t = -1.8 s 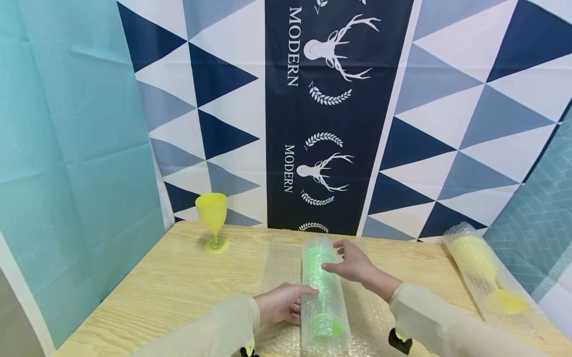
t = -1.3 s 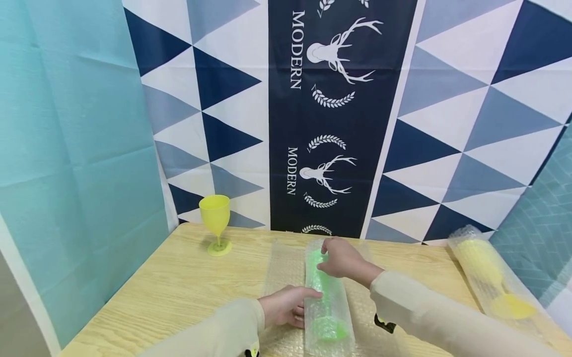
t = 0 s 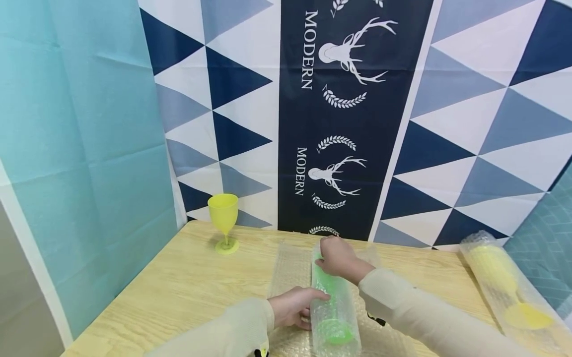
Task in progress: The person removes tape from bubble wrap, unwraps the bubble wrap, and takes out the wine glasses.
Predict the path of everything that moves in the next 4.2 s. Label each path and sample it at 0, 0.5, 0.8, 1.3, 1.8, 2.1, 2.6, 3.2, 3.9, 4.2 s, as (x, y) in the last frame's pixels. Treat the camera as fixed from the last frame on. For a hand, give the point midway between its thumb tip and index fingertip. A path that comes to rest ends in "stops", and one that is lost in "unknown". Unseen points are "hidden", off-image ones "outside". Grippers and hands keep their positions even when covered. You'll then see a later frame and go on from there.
small piece of clear tape: (319, 260) (320, 260) (321, 260) (322, 257) (324, 255) (327, 255) (328, 254) (330, 254) (333, 252) (336, 249)
right hand: (331, 260) (334, 258) (335, 258) (338, 257) (339, 256) (340, 257) (341, 256) (345, 253) stops

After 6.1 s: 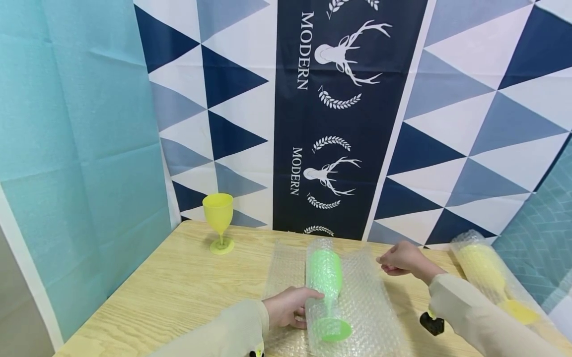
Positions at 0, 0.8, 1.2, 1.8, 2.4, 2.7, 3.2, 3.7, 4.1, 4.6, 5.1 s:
clear bubble wrap sheet: (347, 297) (346, 299) (342, 298) (341, 298) (342, 300) (343, 301) (343, 301) (341, 301) (341, 301) (337, 301) (330, 302)
small piece of clear tape: (379, 263) hidden hidden hidden (387, 281) stops
left hand: (331, 299) (331, 299) (332, 299) (330, 298) (331, 298) (331, 298) (329, 298) (323, 286) (325, 281) (324, 295) (305, 307)
right hand: (390, 265) (361, 287) (356, 316) (364, 329) (369, 339) stops

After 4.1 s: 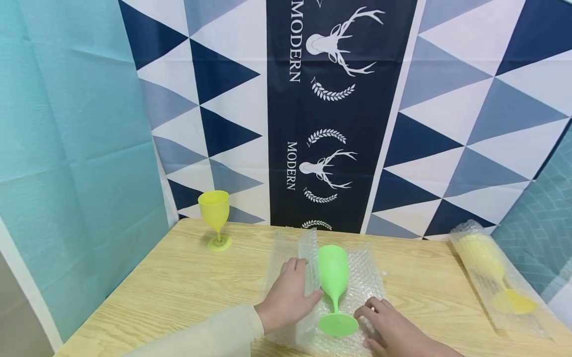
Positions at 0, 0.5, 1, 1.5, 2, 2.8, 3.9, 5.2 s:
clear bubble wrap sheet: (338, 295) (334, 294) (327, 295) stops
left hand: (322, 275) (321, 289) (302, 302) (289, 301) (285, 307) (289, 315) (295, 323) (314, 295)

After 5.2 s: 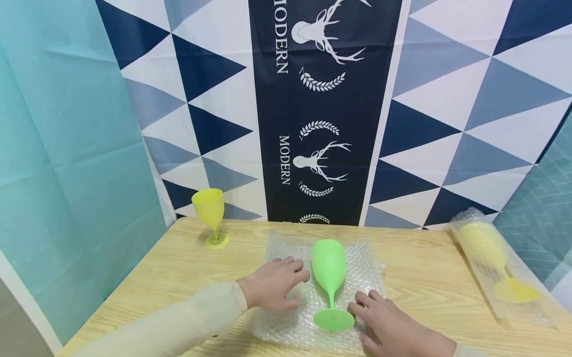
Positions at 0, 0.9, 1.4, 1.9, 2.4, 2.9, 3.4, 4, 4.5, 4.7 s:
green plastic wine glass: (330, 277) (330, 277) (329, 277) (331, 277) (334, 278) (338, 278) (337, 276) (334, 276) (337, 285) (336, 287)
left hand: (309, 290) (329, 255) (327, 248) (334, 248) (346, 251) (355, 253) (352, 248) (344, 245) (346, 251) (345, 258)

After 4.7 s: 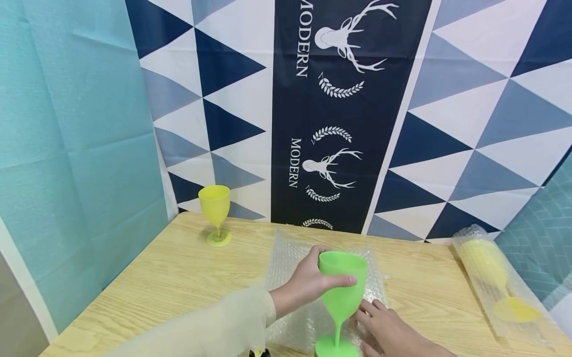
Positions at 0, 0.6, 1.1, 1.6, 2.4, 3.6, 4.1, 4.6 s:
green plastic wine glass: (341, 295) (325, 294) (293, 254) (279, 221) (256, 206) (257, 216) stops
left hand: (353, 265) (336, 267) (304, 229) (288, 201) (266, 189) (265, 199) (264, 216) (260, 236)

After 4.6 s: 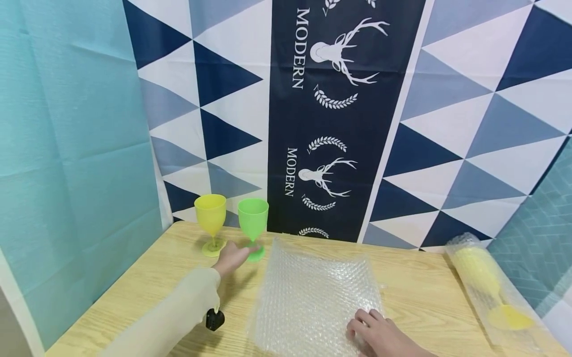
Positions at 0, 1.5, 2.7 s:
left hand: (256, 246) (297, 311) (289, 338)

